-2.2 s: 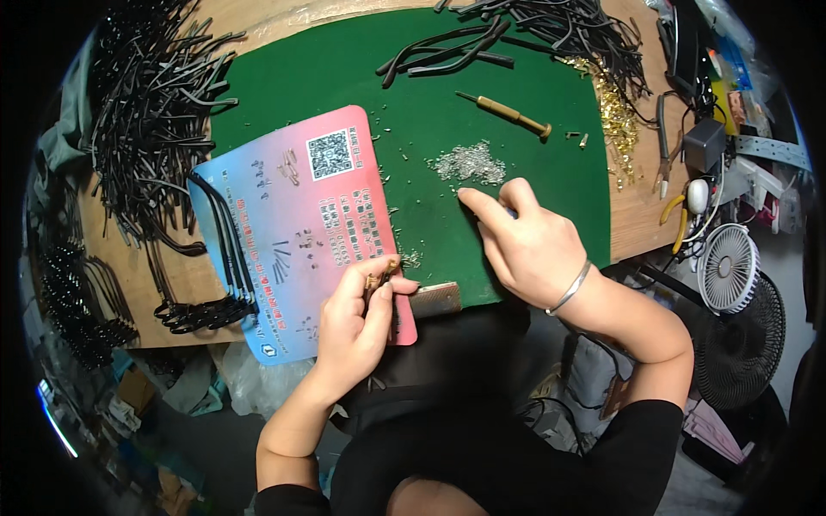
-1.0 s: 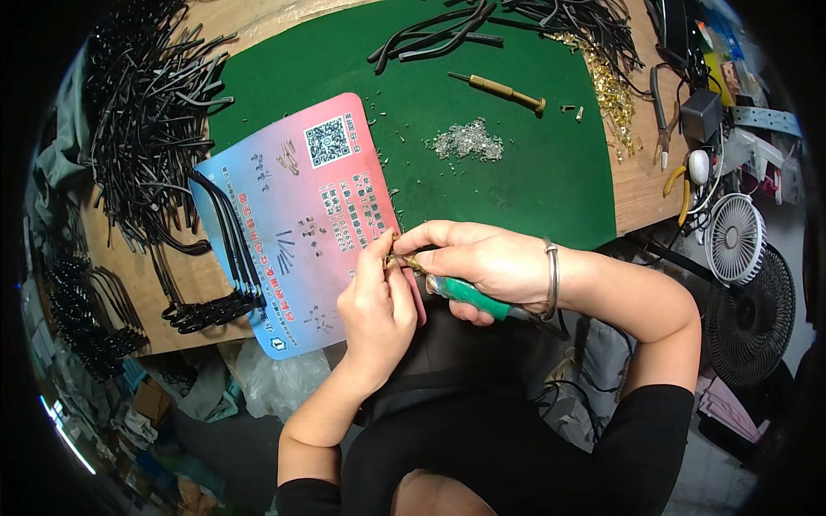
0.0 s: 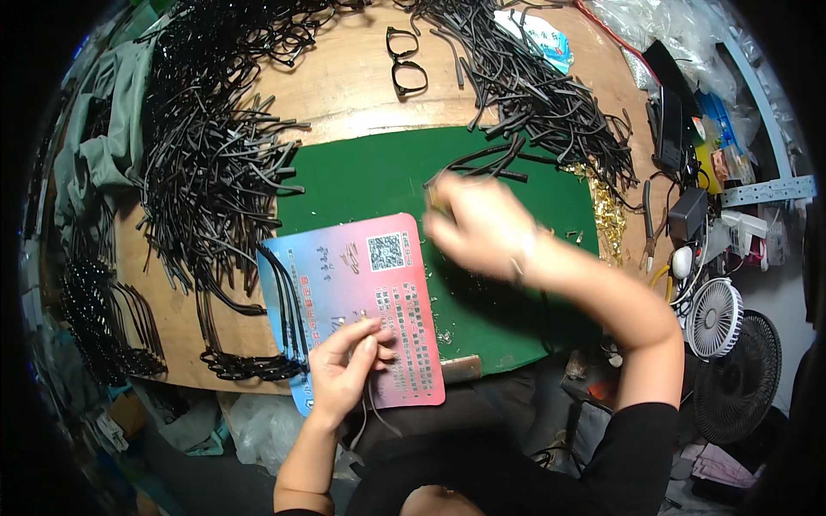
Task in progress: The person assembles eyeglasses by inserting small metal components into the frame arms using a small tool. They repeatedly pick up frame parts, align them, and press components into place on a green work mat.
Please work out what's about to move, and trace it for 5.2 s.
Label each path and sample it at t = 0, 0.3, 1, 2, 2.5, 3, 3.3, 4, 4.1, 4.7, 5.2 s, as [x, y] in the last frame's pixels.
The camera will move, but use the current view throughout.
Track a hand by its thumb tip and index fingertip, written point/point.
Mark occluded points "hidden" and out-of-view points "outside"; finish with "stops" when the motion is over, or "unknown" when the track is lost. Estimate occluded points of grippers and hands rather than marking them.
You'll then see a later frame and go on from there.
green-handled electric screwdriver: [441, 206] [442, 199] [445, 181] [476, 303] [486, 350] [501, 348] [495, 346] [496, 340] [486, 343] [470, 339] [458, 336]
black eyeglass front: [407, 62] [406, 84] [411, 190] [431, 383] [429, 387] [425, 391] [425, 394] [421, 397] [415, 399] [417, 398] [422, 395]
black temple arm: [373, 393] [372, 362] [400, 382] [409, 423] [355, 373] [386, 396] [381, 387] [370, 358] [364, 329] [370, 348] [374, 339]
black temple arm: [363, 415] [361, 376] hidden [381, 419] [398, 389] [402, 394] [405, 399] [399, 408] [387, 407] [392, 404] [403, 403]
left hand: [377, 343]/[384, 320] [357, 368]/[393, 323] [380, 321]/[381, 316] [402, 339]/[410, 325] [400, 335]/[404, 326] [402, 336]/[410, 332] [407, 341]/[412, 334] [412, 342]/[413, 333] stops
right hand: [431, 209]/[444, 200] [423, 122]/[427, 106] [449, 197]/[442, 188] [456, 402]/[457, 399] [467, 379]/[452, 340] [499, 369]/[489, 336] [489, 358]/[467, 336] [481, 360]/[456, 337] [472, 365]/[446, 345] [454, 363]/[427, 343] [456, 349]/[440, 334]

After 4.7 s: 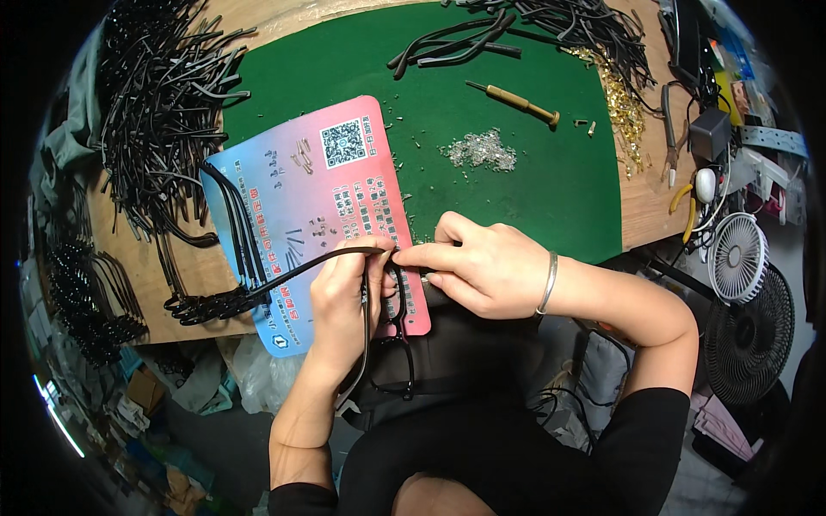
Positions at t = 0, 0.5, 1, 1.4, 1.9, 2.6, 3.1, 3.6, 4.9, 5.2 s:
green-handled electric screwdriver: [458, 249] [442, 246] [453, 244] [494, 239] [487, 246] [500, 254] [455, 290] [444, 298] [457, 255] [464, 253]
black eyeglass front: [395, 328] [403, 323] [405, 320] [373, 244] [373, 244] [365, 237] [365, 234] [365, 232] [260, 323] [256, 318]
black temple arm: [316, 263] [320, 251] [319, 263] [295, 166] [295, 166] [295, 166] [295, 166] [295, 166] [247, 242] [256, 214]
black temple arm: [365, 335] [379, 334] [378, 333] [335, 337] [287, 340] [379, 383] [357, 384] [362, 384] [204, 336] hidden
left hand: [382, 254]/[384, 242] [384, 249]/[385, 241] [380, 244]/[385, 236] [320, 212]/[318, 183] [322, 265]/[318, 239] [407, 314]/[400, 307] [397, 309]/[391, 306] [393, 307]/[391, 306] [308, 326]/[295, 321] [292, 296]/[281, 288]
right hand: [438, 280]/[404, 256] [441, 263]/[418, 243] [449, 262]/[424, 235] [473, 273]/[458, 229] [477, 266]/[453, 240] [484, 277]/[452, 251] [452, 312]/[414, 303] [448, 308]/[413, 299] [466, 275]/[449, 243] [469, 272]/[455, 240]

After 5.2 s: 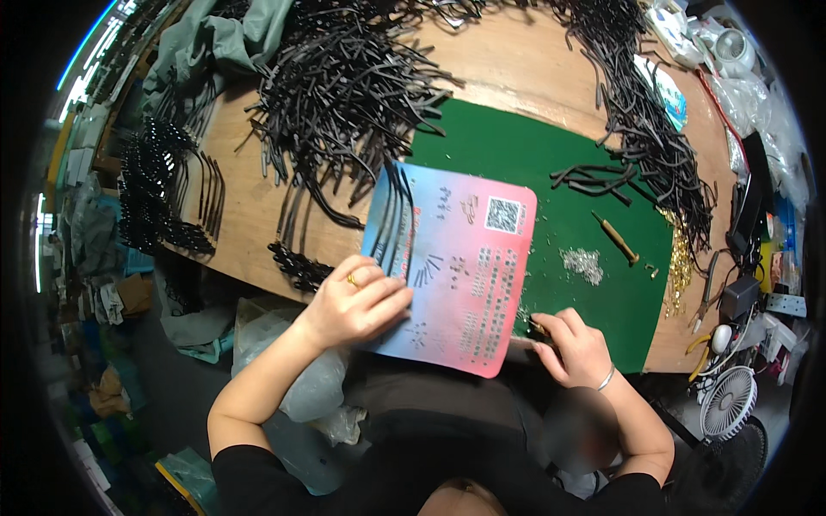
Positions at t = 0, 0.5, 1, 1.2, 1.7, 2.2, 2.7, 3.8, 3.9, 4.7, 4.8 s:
green-handled electric screwdriver: [541, 329] [542, 330] [626, 324] [617, 314] [617, 316] [653, 294] hidden [558, 367] [557, 371] [594, 311] [592, 315]
black temple arm: hidden hidden hidden [303, 146] [298, 119] [356, 167] [468, 339] [517, 386] [518, 390] [505, 329] [504, 330]
left hand: [403, 303]/[403, 291] [283, 156]/[271, 142] [287, 151]/[289, 135] [299, 151]/[303, 134] [304, 118]/[302, 109] [348, 139]/[354, 124] [484, 330]/[492, 319] [514, 390]/[530, 384] [514, 391]/[531, 383] [501, 331]/[516, 314] [501, 332]/[516, 314]
right hand: [537, 345]/[539, 318] [536, 343]/[538, 318] [607, 327]/[610, 322] [607, 319]/[609, 317] [607, 320]/[610, 316] [640, 290]/[642, 291] [649, 282]/[651, 274] [537, 379]/[521, 365] [536, 381]/[519, 366] [576, 323]/[578, 290] [575, 326]/[577, 291]

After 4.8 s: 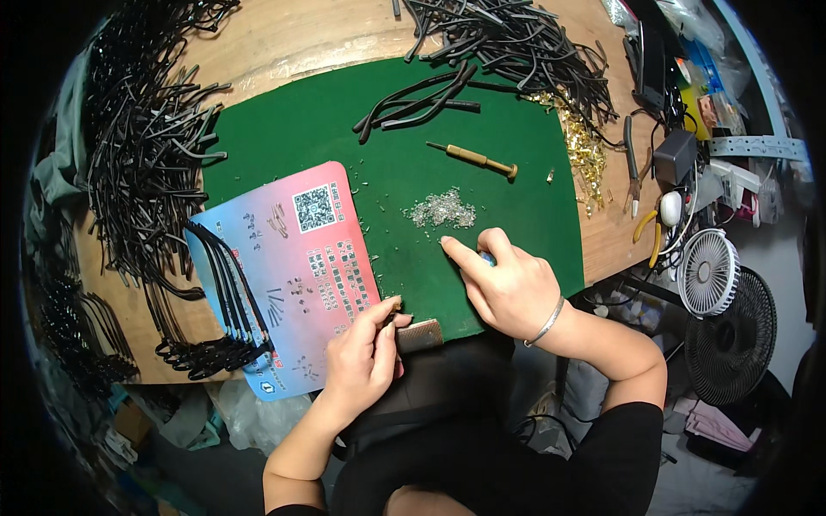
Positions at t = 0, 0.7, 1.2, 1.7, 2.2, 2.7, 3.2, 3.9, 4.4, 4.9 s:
green-handled electric screwdriver: [487, 258] [482, 256] [478, 258] [403, 326] [408, 328] [406, 324] [410, 323] [482, 286] [492, 280] [573, 176]
black temple arm: [388, 322] [371, 335] [376, 318] [373, 321] [375, 319] [375, 320] [379, 318] hidden hidden hidden
black temple arm: hidden hidden hidden hidden hidden hidden hidden [431, 90] [383, 196] [316, 271]
left hand: [386, 325]/[394, 299] [372, 337]/[377, 310] [374, 325]/[379, 302] [376, 318]/[372, 296] [377, 317]/[372, 292] [377, 316]/[371, 292] [370, 316]/[372, 290] [443, 89]/[429, 80] [356, 195]/[367, 188] [278, 246]/[263, 226]
right hand: [474, 276]/[453, 241] [472, 273]/[448, 239] [473, 274]/[447, 242] [416, 339]/[391, 318] [411, 330]/[389, 319] [402, 327]/[382, 313] [414, 335]/[398, 307] [459, 300]/[454, 272] [472, 291]/[467, 266] [545, 172]/[561, 177]

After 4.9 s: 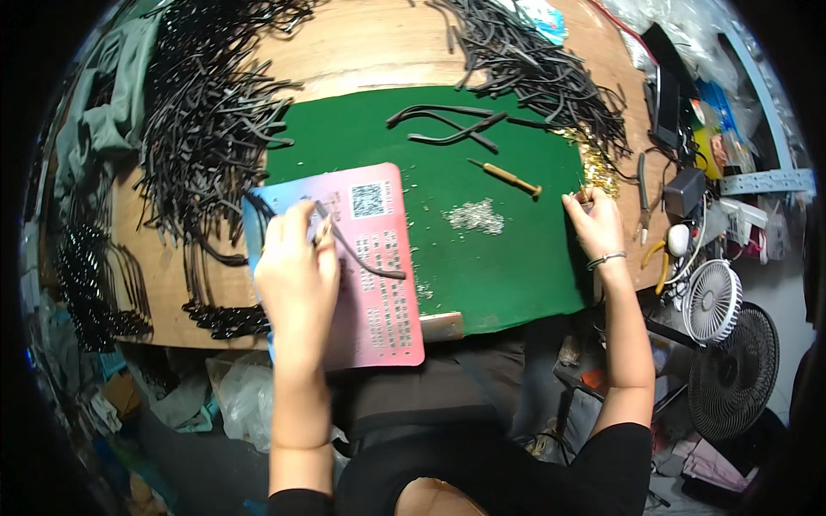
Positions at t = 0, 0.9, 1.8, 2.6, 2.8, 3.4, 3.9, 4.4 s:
green-handled electric screwdriver: [586, 204] [506, 316] [468, 327] [453, 295] [490, 289] [500, 263] [500, 262] [427, 314]
black temple arm: [357, 257] [390, 404] [373, 400] [396, 359] [381, 336] [396, 307] stops
left hand: [327, 230]/[317, 211] [432, 339]/[442, 336] [431, 353]/[446, 353] [429, 330]/[443, 310] [395, 327]/[406, 308] [397, 313]/[404, 289] [398, 310]/[406, 288] [396, 312]/[399, 286]
right hand: [562, 199]/[576, 205] [472, 334]/[475, 326] [451, 349]/[449, 336] [429, 314]/[425, 298] [476, 304]/[473, 267] [487, 276]/[472, 247] [486, 280]/[473, 243] [437, 327]/[421, 303]

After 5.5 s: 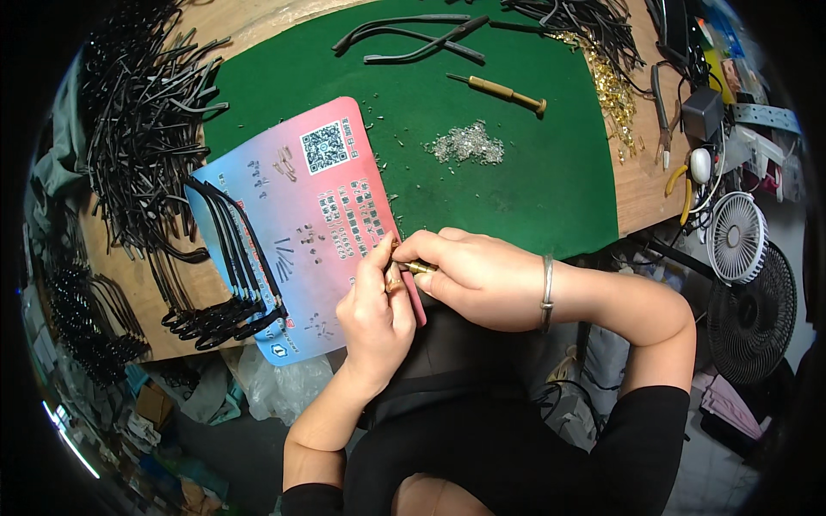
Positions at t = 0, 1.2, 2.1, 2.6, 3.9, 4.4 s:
green-handled electric screwdriver: [425, 270] [272, 35] outside [379, 39] [413, 230] [472, 229]
black temple arm: hidden [354, 292] [373, 294] [360, 321] [366, 318] [378, 322]
black temple arm: [392, 271] [405, 263] [409, 250] [434, 258] [298, 301] [323, 308]
black eyeglass front: hidden hidden outside [311, 25] [410, 305] [401, 312]
tangle of black eyeglass fronts: hidden outside outside outside [304, 8] [304, 8]
left hand: [387, 272]/[387, 236] [339, 260]/[354, 193] [375, 250]/[370, 193] [370, 241]/[375, 226] [360, 249]/[357, 238] [373, 251]/[367, 242]
right hand: [421, 279]/[402, 262] [261, 46]/[281, 32] outside [377, 63]/[380, 33] [419, 248]/[404, 195] [475, 257]/[463, 215]

